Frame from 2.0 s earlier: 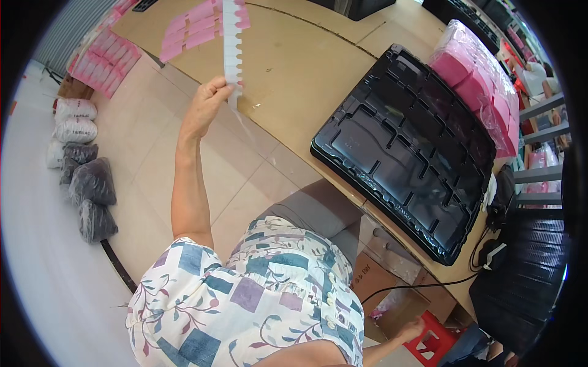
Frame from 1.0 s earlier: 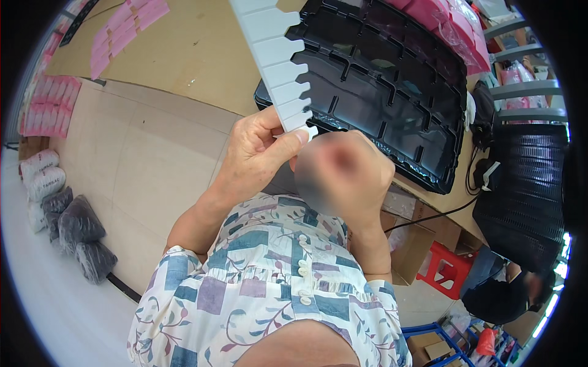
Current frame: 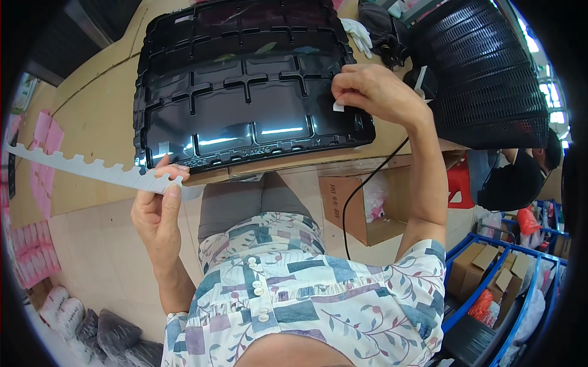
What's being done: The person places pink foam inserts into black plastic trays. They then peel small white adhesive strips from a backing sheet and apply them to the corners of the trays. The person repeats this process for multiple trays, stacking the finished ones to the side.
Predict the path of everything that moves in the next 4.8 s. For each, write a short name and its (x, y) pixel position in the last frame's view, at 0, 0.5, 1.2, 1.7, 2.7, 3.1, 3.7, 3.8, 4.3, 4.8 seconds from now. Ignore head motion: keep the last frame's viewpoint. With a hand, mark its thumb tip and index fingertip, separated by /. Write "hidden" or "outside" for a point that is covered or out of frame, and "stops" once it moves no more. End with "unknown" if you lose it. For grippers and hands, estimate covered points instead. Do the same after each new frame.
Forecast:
long white adhesive backing strip: (92, 171) (100, 146) (105, 146) (102, 145) (19, 158) stops
small white adhesive tab: (339, 106) (337, 105) (336, 106) (354, 103) hidden hidden hidden hidden hidden hidden
left hand: (174, 185)/(180, 174) (173, 162)/(176, 148) (171, 160)/(174, 148) (170, 158)/(173, 146) outside outside outside outside outside outside
right hand: (341, 98)/(347, 93) (344, 94)/(348, 91) (343, 99)/(350, 96) (363, 104)/(368, 102) outside outside outside outside outside outside

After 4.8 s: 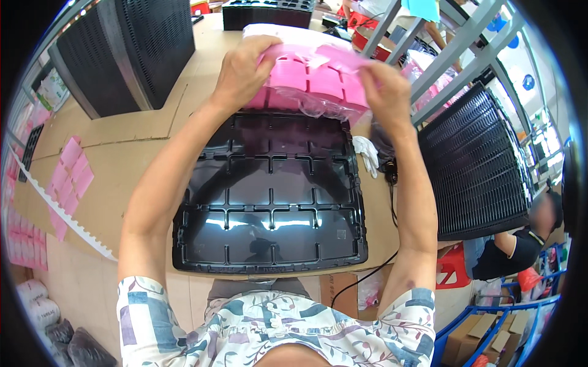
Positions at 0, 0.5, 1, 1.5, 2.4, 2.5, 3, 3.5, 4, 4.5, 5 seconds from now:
pink foam insert sheet: (308, 50) (292, 99) (289, 141) (284, 178) (274, 183) (273, 184) (268, 185) (260, 189) (271, 189) (270, 190) (266, 186)
left hand: (275, 58)/(275, 48) (242, 145)/(216, 105) (216, 182)/(206, 144) (207, 215)/(209, 191) (185, 225)/(188, 219) (184, 227)/(187, 222) (189, 227)/(192, 221) (193, 225)/(196, 219) (189, 226)/(189, 219) (199, 241)/(196, 229) (227, 270)/(204, 231)
right hand: (364, 73)/(362, 68) (341, 169)/(338, 162) (350, 202)/(347, 196) (365, 224)/(360, 208) (355, 228)/(357, 225) (353, 231)/(355, 228) (355, 226)/(355, 222) (358, 223)/(359, 221) (351, 226)/(354, 223) (342, 243)/(348, 229) (336, 249)/(346, 227)

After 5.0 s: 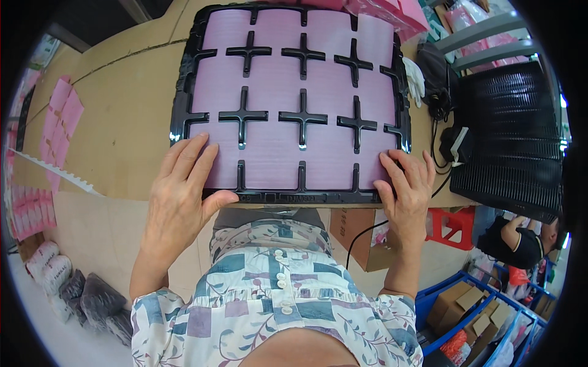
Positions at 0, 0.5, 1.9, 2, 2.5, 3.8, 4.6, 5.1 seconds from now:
left hand: (239, 199)/(211, 149) (286, 215)/(297, 171) (243, 76)/(228, 33) (241, 76)/(225, 33) (250, 66)/(238, 30) (219, 214)/(212, 161) (196, 160)/(192, 100) (210, 116)/(207, 70)
right hand: (373, 182)/(388, 157) (340, 171)/(351, 135) (384, 49)/(396, 40) (388, 48)/(399, 38) (381, 63)/(382, 50) (361, 187)/(373, 158) (406, 196)/(402, 159) (386, 199)/(395, 170)

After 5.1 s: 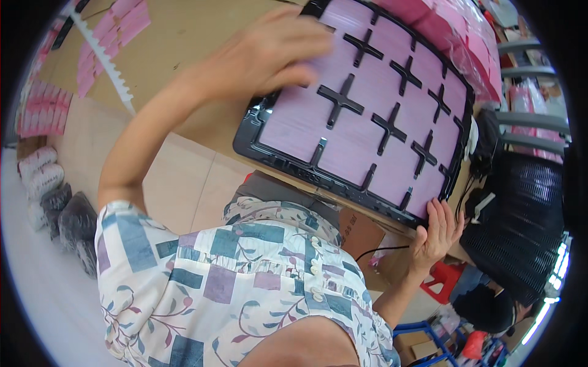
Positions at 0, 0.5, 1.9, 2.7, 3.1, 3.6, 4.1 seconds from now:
black plastic tray: (375, 96) (375, 96) (394, 96) (410, 124) (549, 250) hidden hidden
pink foam insert sheet: (375, 94) (375, 94) (392, 86) (402, 104) (553, 222) hidden hidden
left hand: (314, 85)/(324, 42) (271, 175)/(280, 131) (354, 47)/(356, 30) (261, 50)/(279, 35) (560, 161)/(559, 146) unknown
right hand: (420, 225)/(432, 203) (407, 223)/(424, 202) (399, 206)/(408, 198) (412, 251)/(427, 246) (498, 336)/(510, 336) (542, 282)/(550, 279) (549, 269)/(553, 263)

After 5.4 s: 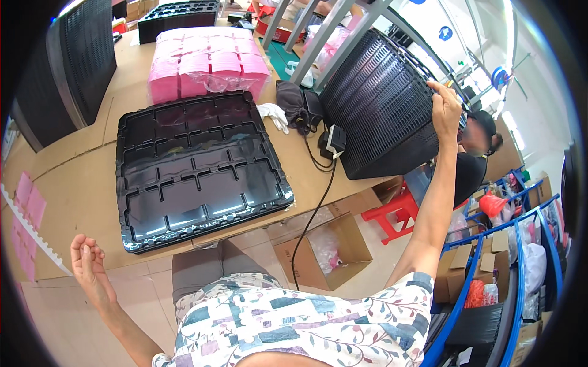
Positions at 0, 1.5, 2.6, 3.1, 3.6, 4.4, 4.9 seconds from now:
long white adhesive backing strip: (33, 234) (33, 234) (28, 253) (64, 235) (71, 220) (85, 225) (100, 211)
small white adhesive tab: hidden hidden hidden (117, 249) (119, 236) (149, 219) (148, 220)
left hand: (85, 245)/(83, 235) (89, 240)/(89, 231) (59, 253)/(61, 244) (110, 248)/(110, 239) (113, 232)/(114, 229) (126, 255)/(124, 242) (131, 242)/(128, 230)
right hand: (439, 94)/(432, 83) (445, 97)/(436, 88) (164, 270)/(157, 269) (121, 245)/(120, 241) (134, 238)/(123, 235) (148, 212)/(153, 209) (148, 215)/(154, 210)

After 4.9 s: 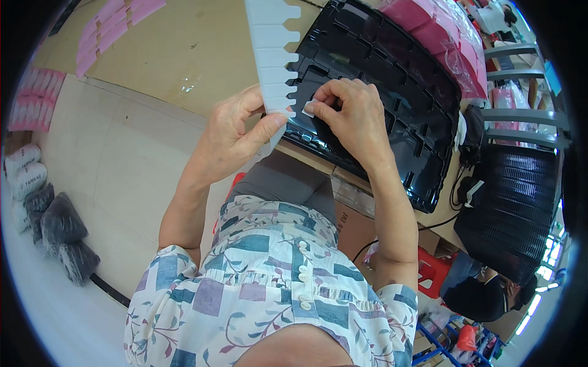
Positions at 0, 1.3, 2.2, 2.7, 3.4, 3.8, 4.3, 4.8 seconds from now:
long white adhesive backing strip: (273, 55) (270, 57) (264, 54) (261, 34) (263, 26) (206, 27) (193, 33) (175, 53)
small white adhesive tab: (308, 108) (307, 109) (377, 108) hidden hidden hidden hidden hidden
small white adhesive tab: hidden hidden hidden (298, 107) (363, 56) (350, 20) (346, 23) (361, 13)
left hand: (281, 118)/(284, 101) (279, 111)/(286, 96) (279, 113)/(284, 98) (292, 94)/(298, 94) (291, 115)/(296, 111) (288, 126)/(286, 128) (284, 126)/(283, 128) (289, 128)/(286, 128)
right hand: (313, 105)/(323, 105) (319, 102)/(325, 102) (378, 99)/(375, 96) (311, 109)/(312, 104) (374, 58)/(375, 59) (355, 15)/(360, 19) (350, 19)/(355, 19) (370, 8)/(371, 11)

